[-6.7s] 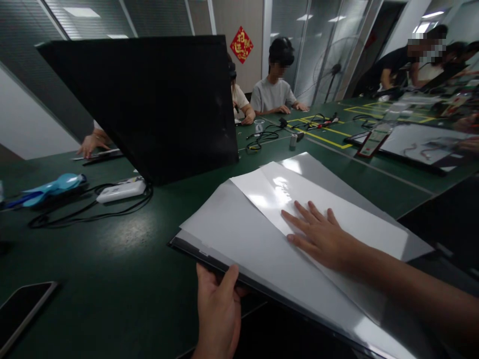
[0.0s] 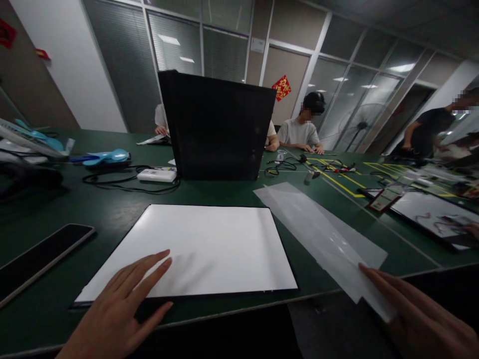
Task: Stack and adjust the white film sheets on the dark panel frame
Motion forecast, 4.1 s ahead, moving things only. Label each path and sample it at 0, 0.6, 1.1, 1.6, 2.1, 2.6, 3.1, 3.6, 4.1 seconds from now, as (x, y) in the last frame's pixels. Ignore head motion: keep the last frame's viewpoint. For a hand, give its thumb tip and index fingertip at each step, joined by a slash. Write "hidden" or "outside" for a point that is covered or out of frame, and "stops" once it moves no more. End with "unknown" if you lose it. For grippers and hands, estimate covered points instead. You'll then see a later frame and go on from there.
translucent film sheet: (314, 237) (200, 246) (199, 245) (199, 245) hidden hidden hidden hidden hidden
translucent film sheet: (335, 229) (335, 229) (335, 229) (274, 236) (191, 244) (190, 247) (196, 246) (197, 246) (208, 248)
left hand: (163, 296)/(171, 262) (166, 299)/(172, 282) (165, 300)/(171, 282) (165, 298)/(170, 282) (160, 295)/(161, 282) (160, 295)/(168, 276) (165, 297)/(175, 274) (163, 297)/(173, 275) (153, 276)/(161, 256)
right hand: (390, 307)/(368, 274) (282, 289)/(273, 260) (340, 303)/(333, 271) unknown

